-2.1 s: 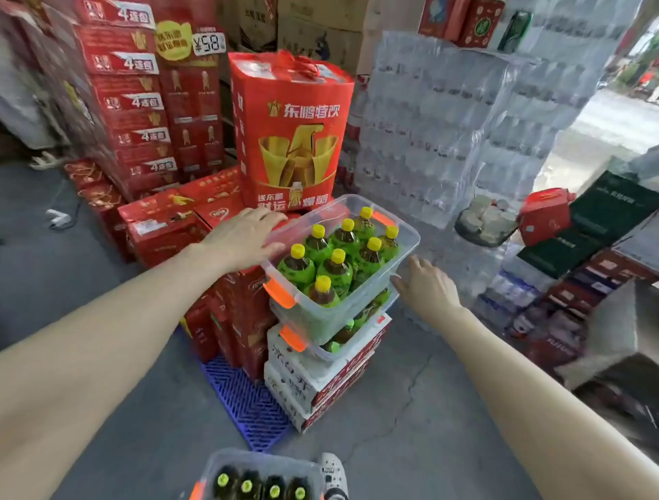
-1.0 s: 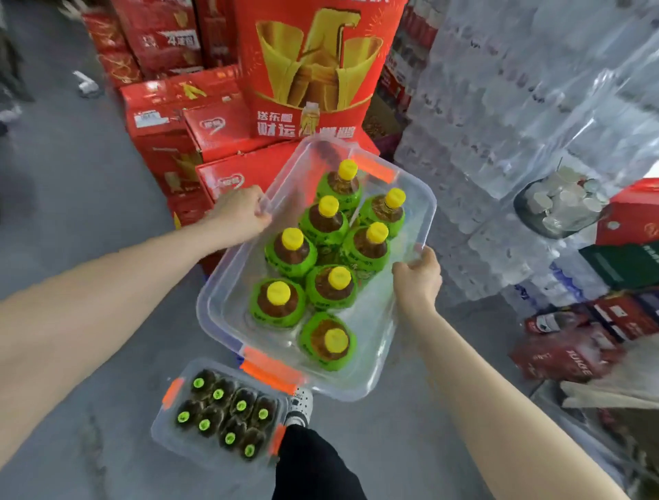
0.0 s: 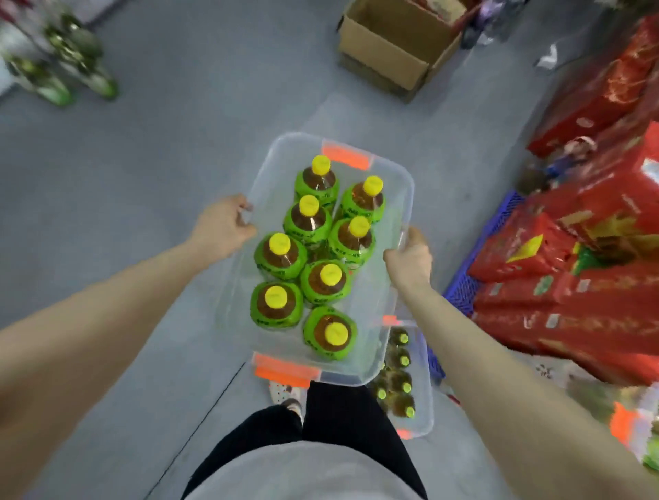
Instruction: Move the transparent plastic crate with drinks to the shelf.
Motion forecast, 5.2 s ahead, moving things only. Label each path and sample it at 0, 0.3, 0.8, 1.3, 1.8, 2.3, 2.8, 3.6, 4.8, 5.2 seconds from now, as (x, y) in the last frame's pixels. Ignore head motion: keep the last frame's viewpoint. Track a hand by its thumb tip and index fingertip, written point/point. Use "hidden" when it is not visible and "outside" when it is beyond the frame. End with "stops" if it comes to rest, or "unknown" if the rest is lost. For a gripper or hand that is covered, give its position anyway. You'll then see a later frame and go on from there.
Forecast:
clear plastic crate of yellow-capped bottles: (314, 260) (265, 165) (174, 17) outside outside outside (134, 0) outside outside hidden
left hand: (247, 227)/(250, 212) (192, 150)/(188, 139) outside outside outside outside (107, 9)/(99, 0) outside outside outside
right hand: (390, 254)/(396, 233) (333, 127)/(331, 107) outside outside outside outside outside outside outside outside

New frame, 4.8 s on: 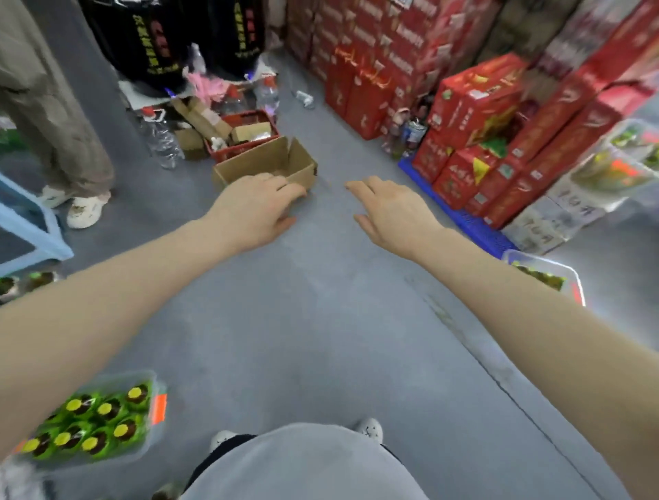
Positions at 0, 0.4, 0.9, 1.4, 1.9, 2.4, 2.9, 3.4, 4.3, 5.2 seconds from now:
clear plastic crate of mixed tea bottles: (623, 160) (623, 160) (623, 160) (623, 160) (623, 160) (623, 160) (634, 157) (633, 162) outside (590, 282)
left hand: (292, 219)/(297, 193) (554, 199)/(565, 177) outside outside outside (651, 132)/(644, 117) (631, 137)/(619, 127) (621, 138)/(611, 134) (657, 202)/(642, 194) (618, 321)/(597, 327)
right hand: (359, 215)/(351, 184) (628, 239)/(631, 212) outside outside outside outside outside outside outside (581, 236)/(559, 230)

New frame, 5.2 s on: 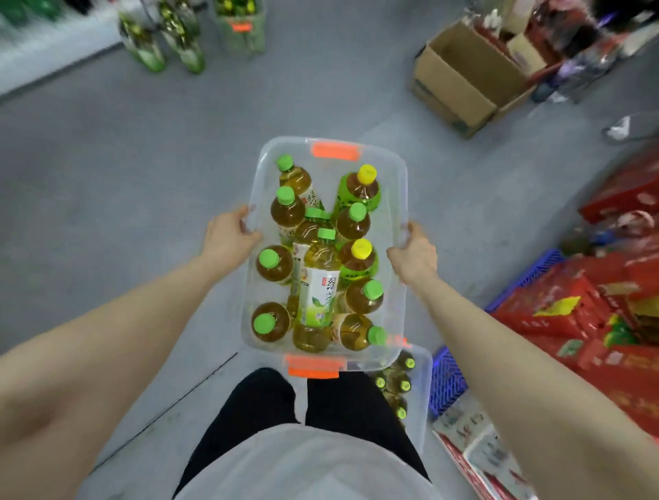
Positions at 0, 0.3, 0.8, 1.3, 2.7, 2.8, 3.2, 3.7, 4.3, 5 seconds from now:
clear plastic crate of mixed tea bottles: (324, 255) (290, 158) (196, 19) outside (9, 103) (9, 102) (3, 99) (8, 95) stops
left hand: (257, 232)/(251, 203) (223, 146)/(213, 126) (129, 10)/(124, 3) outside (0, 126)/outside (0, 126)/outside outside outside outside outside
right hand: (395, 251)/(403, 227) (354, 136)/(355, 118) outside outside (22, 75)/(12, 72) (23, 76)/(12, 72) (13, 70)/(9, 68) outside outside outside

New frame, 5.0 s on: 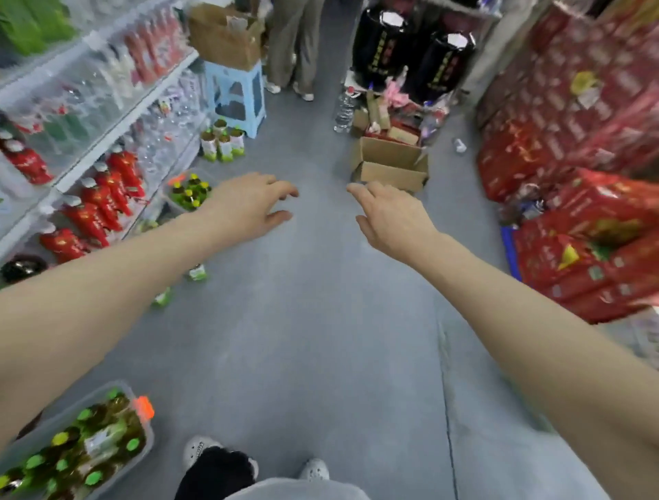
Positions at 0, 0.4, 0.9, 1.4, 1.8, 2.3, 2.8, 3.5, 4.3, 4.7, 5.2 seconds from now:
clear plastic crate of eight green-capped bottles: hidden (540, 386) (540, 386) (540, 386) (540, 386) (540, 386) (543, 391) (538, 356) (575, 279) (526, 269) (417, 244)
left hand: (292, 212)/(297, 191) (469, 217)/(478, 201) (560, 204)/(573, 197) (630, 240)/(643, 237) (652, 276)/outside (600, 336)/(607, 340) (571, 370)/(577, 371) (551, 326)/(553, 327) (557, 252)/(554, 247) (501, 259)/(494, 252) (400, 250)/(390, 245)
right hand: (360, 215)/(353, 186) (529, 244)/(529, 217) (616, 249)/(626, 234) outside outside (593, 374)/(603, 382) (549, 407)/(554, 425) (564, 383)/(571, 393) (625, 292)/(631, 290) (566, 253)/(567, 248) (441, 214)/(437, 208)

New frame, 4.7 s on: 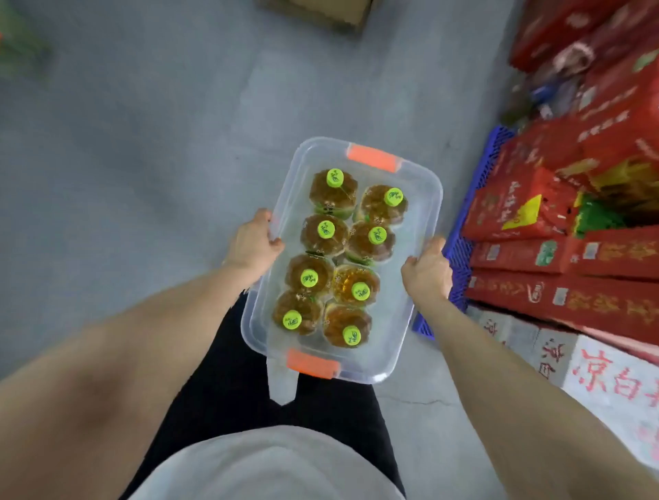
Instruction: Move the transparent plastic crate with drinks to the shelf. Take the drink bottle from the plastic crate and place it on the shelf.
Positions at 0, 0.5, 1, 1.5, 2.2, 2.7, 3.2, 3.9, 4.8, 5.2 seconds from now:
clear plastic crate of eight green-capped bottles: (343, 260) (119, 168) outside outside outside outside outside outside outside hidden
left hand: (274, 239)/(270, 221) (20, 184)/(4, 170) outside outside outside outside outside outside outside outside
right hand: (417, 258)/(429, 248) (174, 114)/(177, 98) outside outside outside outside outside outside outside outside

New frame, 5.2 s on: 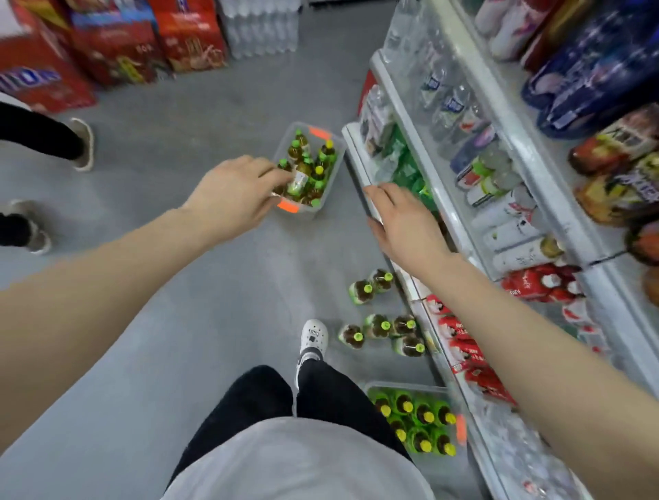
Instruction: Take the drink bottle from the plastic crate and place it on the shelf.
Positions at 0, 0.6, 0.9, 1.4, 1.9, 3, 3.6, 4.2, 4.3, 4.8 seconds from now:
green tea bottle with green cap: (299, 181) (299, 181) (299, 181) (299, 181) (297, 165) (268, 149) (283, 31) outside outside outside
green tea bottle with green cap: hidden hidden hidden (293, 145) (293, 145) (311, 143) (342, 35) outside outside hidden
left hand: (274, 196)/(284, 176) (253, 128)/(260, 118) (273, 143)/(277, 137) (281, 170)/(283, 158) (296, 170)/(292, 158) (275, 142)/(266, 137) (294, 25)/(291, 21) outside outside unknown
right hand: (376, 220)/(373, 192) (321, 138)/(325, 119) (313, 147)/(320, 137) (302, 163)/(308, 163) (299, 142)/(298, 141) (305, 137)/(320, 134) (347, 14)/(371, 18) outside outside unknown

